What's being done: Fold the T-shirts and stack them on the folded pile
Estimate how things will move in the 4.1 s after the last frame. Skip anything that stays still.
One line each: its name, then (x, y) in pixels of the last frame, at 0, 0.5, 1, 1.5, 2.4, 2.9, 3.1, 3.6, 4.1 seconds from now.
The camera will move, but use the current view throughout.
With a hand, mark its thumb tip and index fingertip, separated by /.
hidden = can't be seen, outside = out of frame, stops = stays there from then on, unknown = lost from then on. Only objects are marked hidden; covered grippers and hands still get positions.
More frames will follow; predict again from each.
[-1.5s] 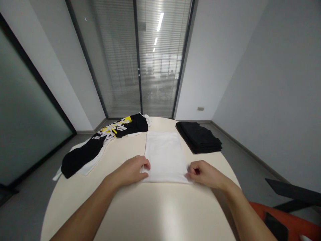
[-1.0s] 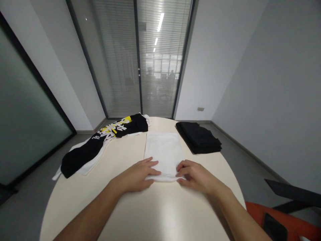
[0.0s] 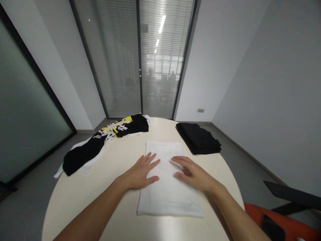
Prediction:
white T-shirt: (168, 178) (168, 178) (167, 178) (167, 178) (167, 177) (168, 176) (167, 171) (166, 169) (165, 171)
left hand: (158, 178)/(161, 160) (156, 166)/(158, 157) (161, 159)/(160, 149) (152, 151)/(150, 145) (151, 143)/(153, 145) (148, 140)/(152, 141) (147, 139)/(152, 139) (150, 153)/(148, 145) (142, 178)/(145, 171)
right hand: (177, 175)/(172, 162) (174, 150)/(176, 153) (168, 155)/(165, 148) (175, 148)/(174, 144) (180, 145)/(177, 142) (183, 146)/(184, 143) (183, 148)/(183, 145) (185, 159)/(179, 149) (191, 183)/(187, 179)

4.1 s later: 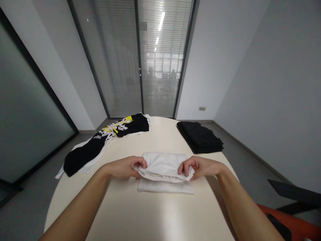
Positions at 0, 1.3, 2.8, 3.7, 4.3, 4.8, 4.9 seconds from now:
white T-shirt: (165, 171) (165, 176) (163, 172) (160, 188) (151, 175) (159, 174) (162, 174)
left hand: (141, 178)/(144, 171) (149, 197)/(157, 162) (151, 166)/(154, 161) (150, 159)/(145, 168) (143, 157)/(140, 159) (146, 160)/(143, 160) (150, 160)/(148, 155)
right hand: (192, 183)/(188, 179) (175, 177)/(168, 161) (171, 161)/(169, 149) (172, 158)/(173, 159) (174, 151)/(178, 158) (169, 161)/(174, 166) (171, 159)/(176, 164)

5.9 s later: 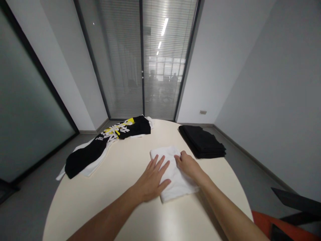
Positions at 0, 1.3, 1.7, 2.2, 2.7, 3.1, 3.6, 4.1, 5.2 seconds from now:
white T-shirt: (173, 173) (196, 133) (203, 134) stops
black T-shirt with yellow and white print: (107, 139) (107, 139) (107, 139) (110, 138) (129, 134) (134, 139) (149, 151) (152, 155) (163, 163)
left hand: (170, 182)/(169, 163) (163, 173)/(161, 160) (131, 150)/(130, 144) (109, 145)/(105, 141) (138, 151)/(145, 143) (141, 155)/(141, 145) (162, 178)/(170, 171) (148, 157)/(146, 152) (164, 184)/(168, 174)
right hand: (176, 155)/(179, 158) (193, 130)/(195, 128) (182, 131)/(181, 130) (175, 146)/(174, 145) (175, 146)/(174, 145) (173, 147)/(173, 145) (165, 152)/(163, 142) (165, 155)/(163, 155) (175, 144)/(175, 140)

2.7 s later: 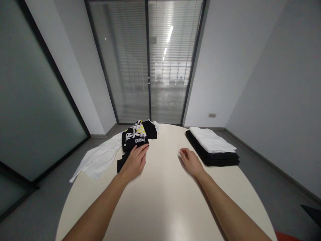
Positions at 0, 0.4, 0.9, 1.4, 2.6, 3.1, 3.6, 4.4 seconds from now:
black T-shirt with yellow and white print: (135, 139) (140, 144) (155, 157) (158, 161) (170, 170) (173, 188) (173, 190) (172, 192)
left hand: (144, 157)/(151, 148) (147, 160)/(147, 150) (168, 186)/(177, 179) (154, 163)/(152, 157) (171, 193)/(175, 182) (153, 162)/(154, 156) (152, 155)/(149, 151) (153, 162)/(157, 157)
right hand: (181, 152)/(180, 151) (180, 153)/(180, 151) (171, 159)/(170, 148) (172, 161)/(170, 161) (182, 151)/(181, 146) (175, 160)/(171, 158) (185, 148)/(180, 148) (180, 160)/(180, 155)

